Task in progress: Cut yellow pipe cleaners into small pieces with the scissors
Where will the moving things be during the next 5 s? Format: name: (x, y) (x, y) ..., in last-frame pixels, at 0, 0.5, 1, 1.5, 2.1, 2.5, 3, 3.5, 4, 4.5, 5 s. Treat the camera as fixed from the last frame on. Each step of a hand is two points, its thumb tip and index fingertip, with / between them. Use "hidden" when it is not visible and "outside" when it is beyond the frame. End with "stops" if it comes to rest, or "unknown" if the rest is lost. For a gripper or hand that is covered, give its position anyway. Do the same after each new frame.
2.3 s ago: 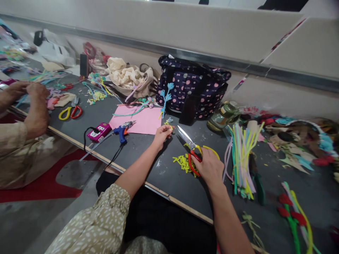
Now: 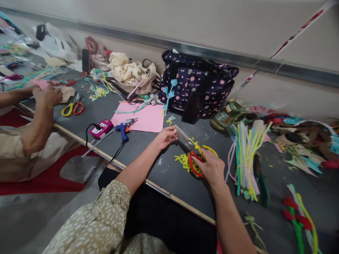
scissors with red and yellow handles: (193, 148) (193, 148) (196, 144) (197, 144) (203, 142) stops
small yellow pipe cleaner piece: (175, 128) (175, 128) (175, 128) (175, 125) (178, 130) (183, 137) hidden hidden hidden hidden hidden
left hand: (178, 131)/(175, 131) (178, 132)/(175, 132) (177, 130)/(175, 130) (176, 127)/(174, 127) (177, 132)/(177, 134) (183, 138)/(185, 139) (173, 132)/(172, 128) (173, 130)/(172, 124) (174, 128)/(173, 123) (183, 152)/(181, 152) (184, 152)/(182, 153)
right hand: (193, 156)/(198, 150) (193, 157)/(198, 150) (196, 154)/(203, 149) (197, 153)/(205, 147) (202, 151)/(210, 145) stops

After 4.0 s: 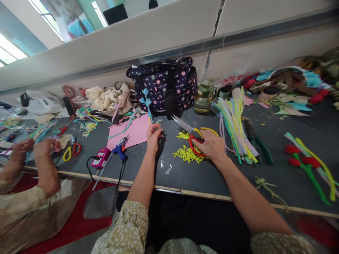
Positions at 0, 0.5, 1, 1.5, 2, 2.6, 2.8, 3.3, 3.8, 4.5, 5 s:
scissors with red and yellow handles: (191, 131) (191, 130) (191, 130) (190, 130) (184, 137) (182, 141) (182, 141) (182, 141) (181, 141) (183, 137) (184, 136)
small yellow pipe cleaner piece: hidden hidden (178, 148) (170, 134) (161, 127) stops
left hand: (161, 130)/(159, 127) (178, 148)/(177, 148) (178, 148)/(177, 149) (170, 133)/(168, 133) (162, 129)/(159, 127) stops
right hand: (193, 138)/(198, 132) (194, 138)/(199, 130) (193, 138)/(198, 132) (193, 139)/(198, 131) (187, 144)/(191, 136) (185, 147)/(187, 139) (185, 147)/(187, 139) (184, 147)/(188, 143) (184, 147)/(189, 145) (187, 145)/(191, 142) (187, 145)/(192, 137)

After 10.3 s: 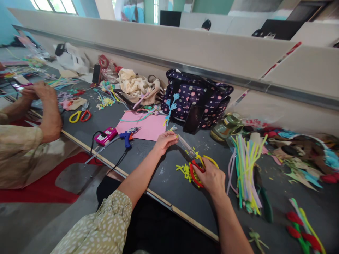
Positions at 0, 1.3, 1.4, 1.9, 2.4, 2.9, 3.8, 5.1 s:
left hand: (177, 137)/(174, 134) (177, 137)/(174, 133) (177, 137)/(174, 133) (178, 137)/(175, 134) (178, 138)/(175, 135) (178, 138)/(176, 136) (181, 142)/(182, 137) (178, 137)/(177, 134)

